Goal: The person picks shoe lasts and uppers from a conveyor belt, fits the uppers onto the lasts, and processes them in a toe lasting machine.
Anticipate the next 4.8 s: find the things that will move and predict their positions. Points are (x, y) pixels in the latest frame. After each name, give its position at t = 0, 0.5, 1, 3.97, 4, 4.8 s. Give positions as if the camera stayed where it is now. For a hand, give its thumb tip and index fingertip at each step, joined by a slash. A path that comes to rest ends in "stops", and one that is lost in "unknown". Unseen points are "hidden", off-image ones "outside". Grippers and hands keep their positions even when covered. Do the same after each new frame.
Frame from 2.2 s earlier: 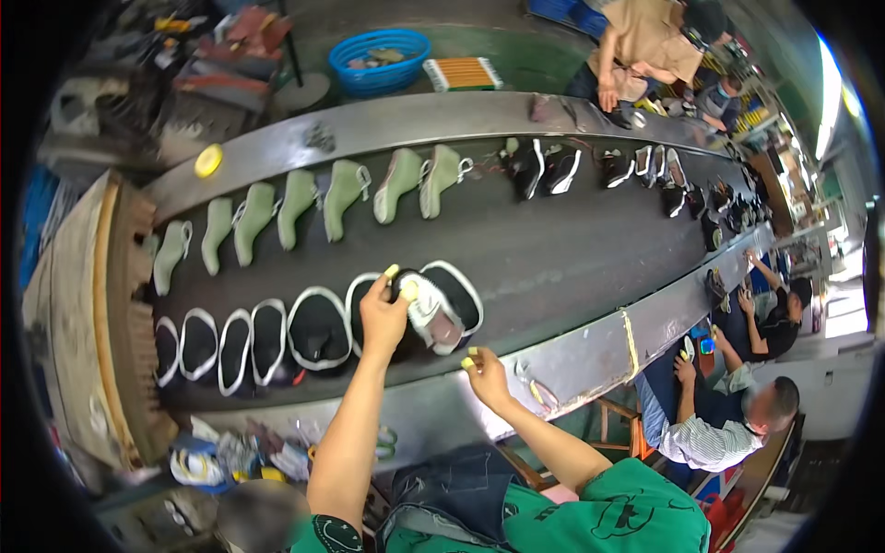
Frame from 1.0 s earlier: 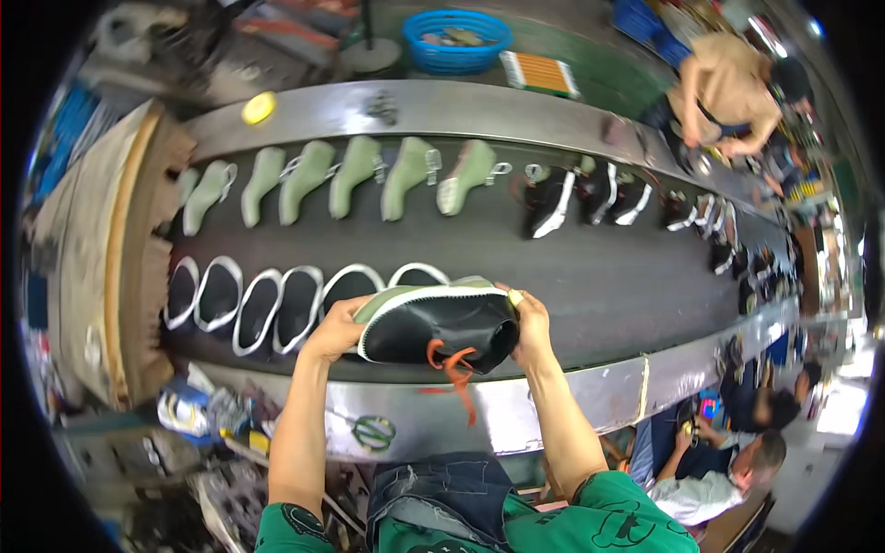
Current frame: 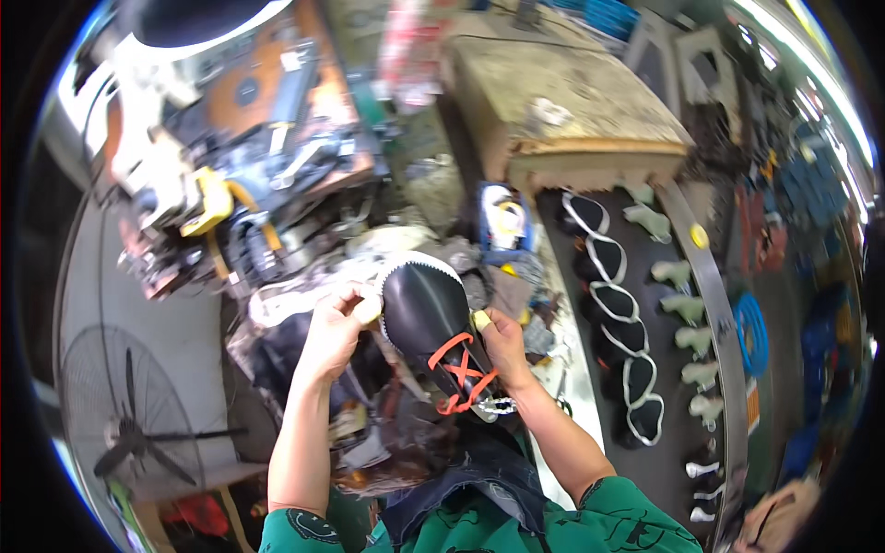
black upper with orange laces: (433, 329) (259, 303) (237, 344) (264, 288) (269, 287) (261, 308)
green shoe last: (483, 402) (318, 383) (317, 418) (301, 364) (304, 363) (270, 356)
left hand: (374, 296)/(377, 299) (245, 326)/(261, 317) (222, 296)/(216, 299) (255, 320)/(272, 312) (259, 325)/(276, 316) (266, 443)/(258, 431)
right hand: (473, 318)/(463, 324) (320, 305)/(310, 311) (430, 273)/(437, 284) (319, 290)/(315, 295) (327, 293)/(322, 297) (366, 348)/(364, 350)

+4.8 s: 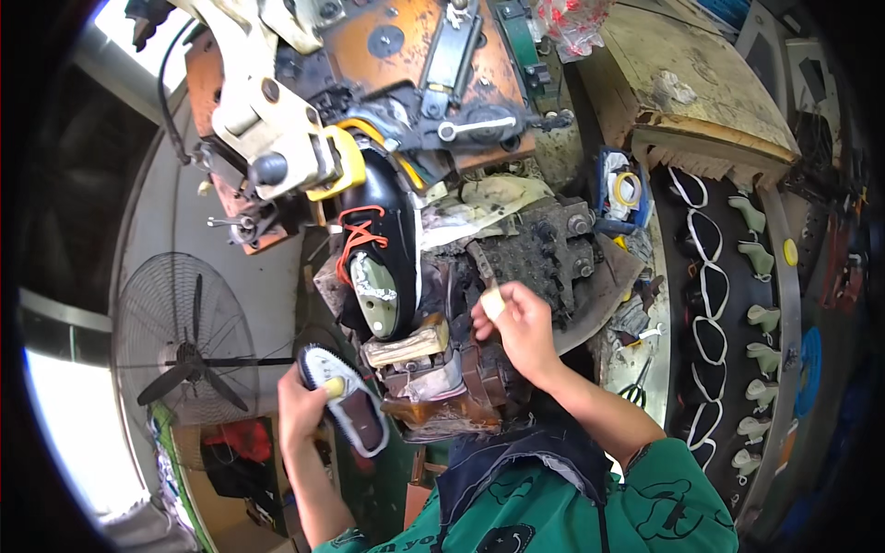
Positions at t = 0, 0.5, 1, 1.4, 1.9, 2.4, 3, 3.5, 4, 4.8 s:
black shoe on a green last: (343, 401) (669, 380) (737, 475) stops
black upper with reddish-brown laces: (702, 453) (702, 453) (702, 453) (684, 464) (682, 483) (698, 494) (719, 433) (698, 328) (495, 243) (390, 188)
green shoe last: (747, 463) (747, 463) (747, 463) (748, 460) (732, 445) (738, 444) (717, 473) (702, 400) (565, 310) (399, 242)
left hand: (347, 381)/(340, 367) (697, 322)/(682, 325) (741, 464)/(746, 455) (729, 457)/(746, 443) (709, 432)/(726, 419) (728, 426)/(734, 417) (721, 410)/(718, 410) (713, 259)/(708, 261) (414, 154)/(444, 165) (362, 202)/(371, 201)
right hand: (490, 304)/(486, 305) (627, 411)/(665, 365) (670, 482)/(670, 482) (661, 473)/(664, 474) (654, 492)/(655, 490) (677, 494)/(684, 492) (719, 473)/(717, 462) (705, 366)/(691, 359) (532, 234)/(522, 246) (431, 201)/(423, 203)

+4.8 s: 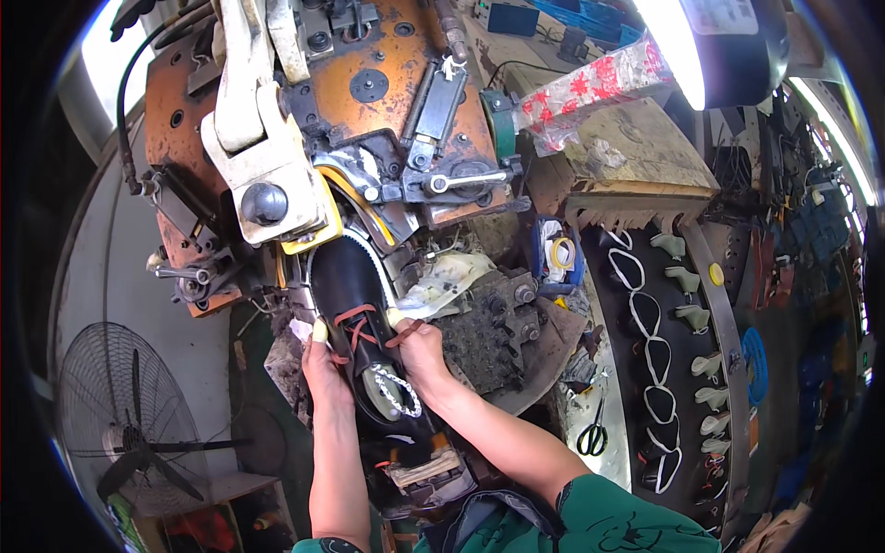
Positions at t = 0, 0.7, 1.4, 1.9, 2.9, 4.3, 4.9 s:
black upper with orange laces: hidden hidden (403, 542) (656, 420) (709, 470) stops
black upper with reddish-brown laces: (355, 315) (361, 332) (361, 332) hidden hidden hidden hidden
black upper with orange laces: (666, 470) (666, 470) (666, 470) (666, 470) (667, 470) (610, 346) (370, 303)
green shoe last: hidden hidden outside (638, 421) (688, 487) hidden hidden
green shoe last: (715, 447) (715, 447) (715, 447) (715, 447) (724, 446) (642, 393) (413, 372)
left hand: (320, 324)/(328, 321) (370, 437)/(366, 430) (343, 511)/(350, 486) (680, 388)/(674, 379) (702, 445)/(708, 432) (598, 280)/(594, 285) (332, 309)/(356, 303)
right hand: (395, 323)/(386, 325) (426, 351)/(412, 358) (491, 463)/(470, 450) (625, 449)/(641, 416) (649, 479)/(650, 478) (621, 364)/(605, 361) (409, 285)/(402, 291)

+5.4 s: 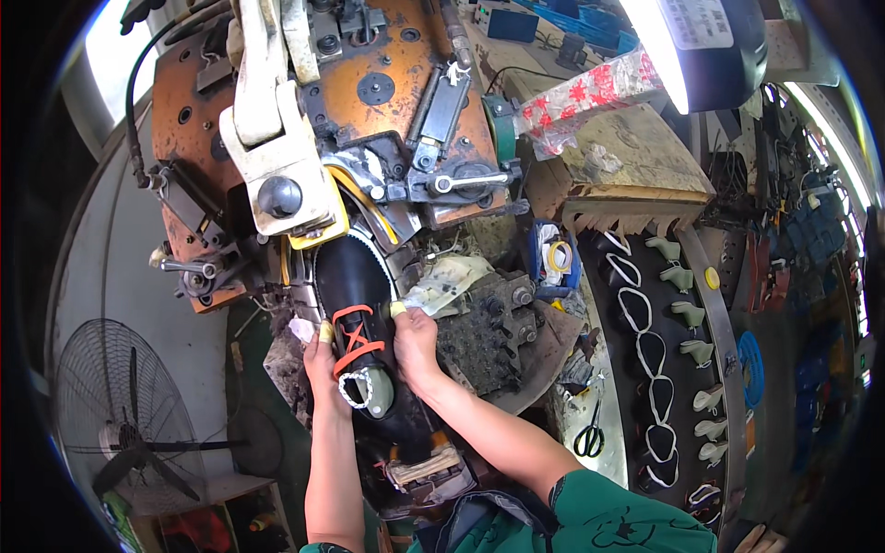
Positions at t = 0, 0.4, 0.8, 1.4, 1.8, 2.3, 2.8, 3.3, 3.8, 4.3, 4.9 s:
black upper with reddish-brown laces: hidden hidden hidden (372, 529) (591, 406) (690, 461) (714, 474) (714, 474) (714, 474) hidden hidden
black upper with orange laces: (355, 311) (358, 312) (357, 330) (357, 330) hidden hidden hidden hidden hidden hidden hidden
black upper with orange laces: (661, 473) (661, 473) (661, 473) (661, 473) (661, 473) (661, 473) (654, 473) (698, 476) (685, 409) (594, 343) (366, 289)
green shoe last: hidden hidden hidden outside (593, 410) (686, 463) (713, 462) (713, 462) hidden hidden hidden
green shoe last: (712, 453) (712, 453) (712, 453) (712, 453) (712, 453) (712, 453) (714, 447) (688, 435) (692, 437) (611, 404) (409, 353)
left hand: (321, 326)/(335, 323) (323, 338)/(337, 330) (377, 433)/(371, 422) (348, 485)/(330, 471) (582, 345)/(574, 350) (700, 449)/(701, 441) (696, 455)/(705, 443) (673, 429)/(675, 424) (681, 371)/(677, 372) (580, 268)/(568, 274) (323, 302)/(339, 302)
right hand: (394, 308)/(388, 314) (394, 310)/(387, 315) (440, 339)/(435, 346) (466, 388)/(463, 396) (570, 449)/(570, 399) (641, 494)/(641, 497) (637, 484)/(640, 482) (683, 478)/(685, 476) (685, 442)/(681, 434) (602, 343)/(589, 343) (398, 277)/(388, 289)

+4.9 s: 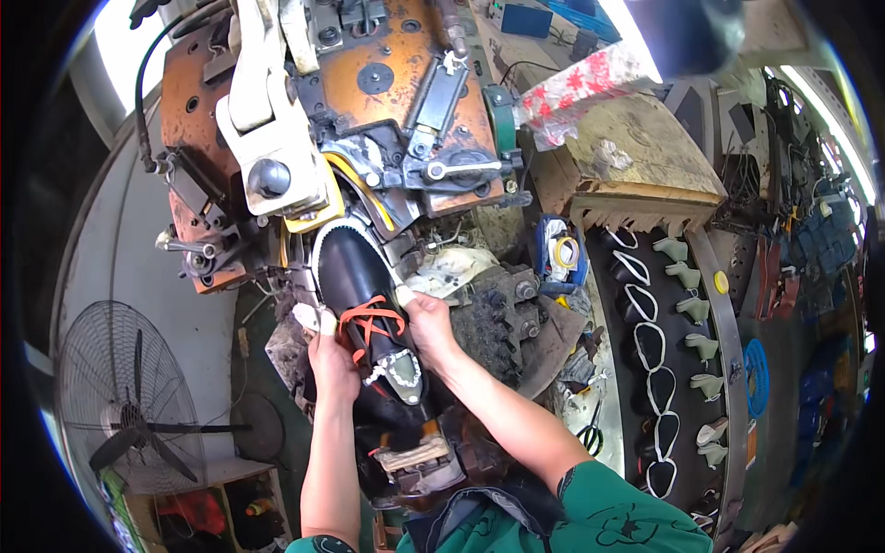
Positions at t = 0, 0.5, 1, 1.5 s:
green shoe last: (402, 375) (380, 371) (377, 379) (363, 370)
left hand: (321, 313)/(338, 312) (320, 307)/(332, 303) (338, 345)/(345, 339) (369, 469)/(363, 450)
right hand: (400, 292)/(389, 303) (392, 294)/(380, 300) (409, 312)/(398, 319) (443, 329)/(431, 339)

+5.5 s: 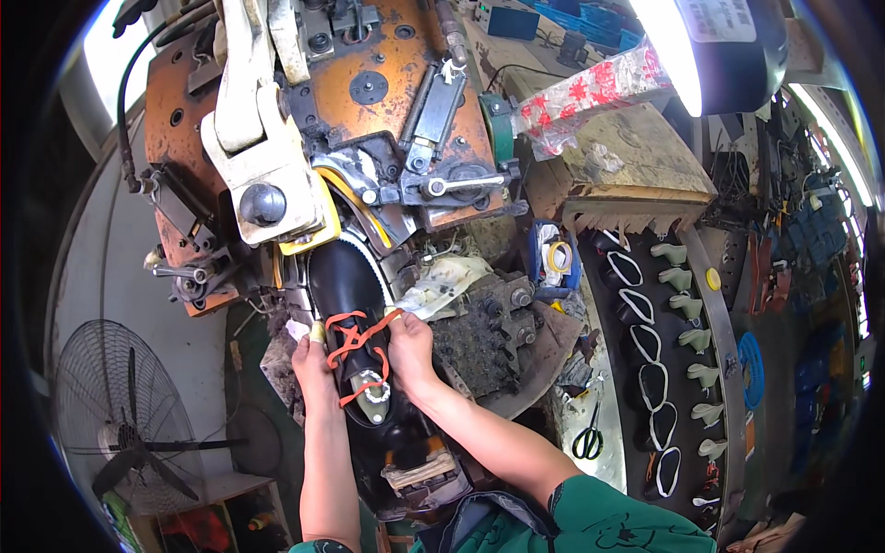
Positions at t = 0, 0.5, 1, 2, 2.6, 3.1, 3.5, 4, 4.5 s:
black upper with orange laces: hidden hidden hidden (595, 402) (714, 472) (708, 456) stops
black upper with orange laces: (351, 318) (351, 322) (338, 338) hidden hidden hidden hidden hidden hidden
black upper with white edging: hidden hidden hidden hidden (687, 478) (679, 484) (688, 482) (656, 481) (699, 484)
green shoe last: hidden hidden hidden (626, 402) (717, 474) (730, 438) stops
green shoe last: (371, 395) (373, 398) (347, 408) hidden hidden hidden hidden hidden hidden
green shoe last: (691, 457) (691, 457) (691, 457) (691, 457) (691, 457) (689, 437) (668, 432) (664, 432) (663, 421)
left hand: (317, 332)/(325, 325) (318, 341)/(330, 334) (393, 443)/(391, 432) (628, 350)/(617, 355) (718, 457)/(720, 450) (690, 439)/(701, 426) (669, 431)/(684, 415) (667, 431)/(681, 419) (682, 414)/(679, 414)
right hand: (394, 313)/(383, 319) (390, 317)/(382, 322) (478, 324)/(485, 325) (594, 432)/(605, 394) (656, 491)/(658, 493) (654, 495)/(656, 495) (667, 487)/(669, 487) (630, 490)/(633, 489) (674, 489)/(680, 484)

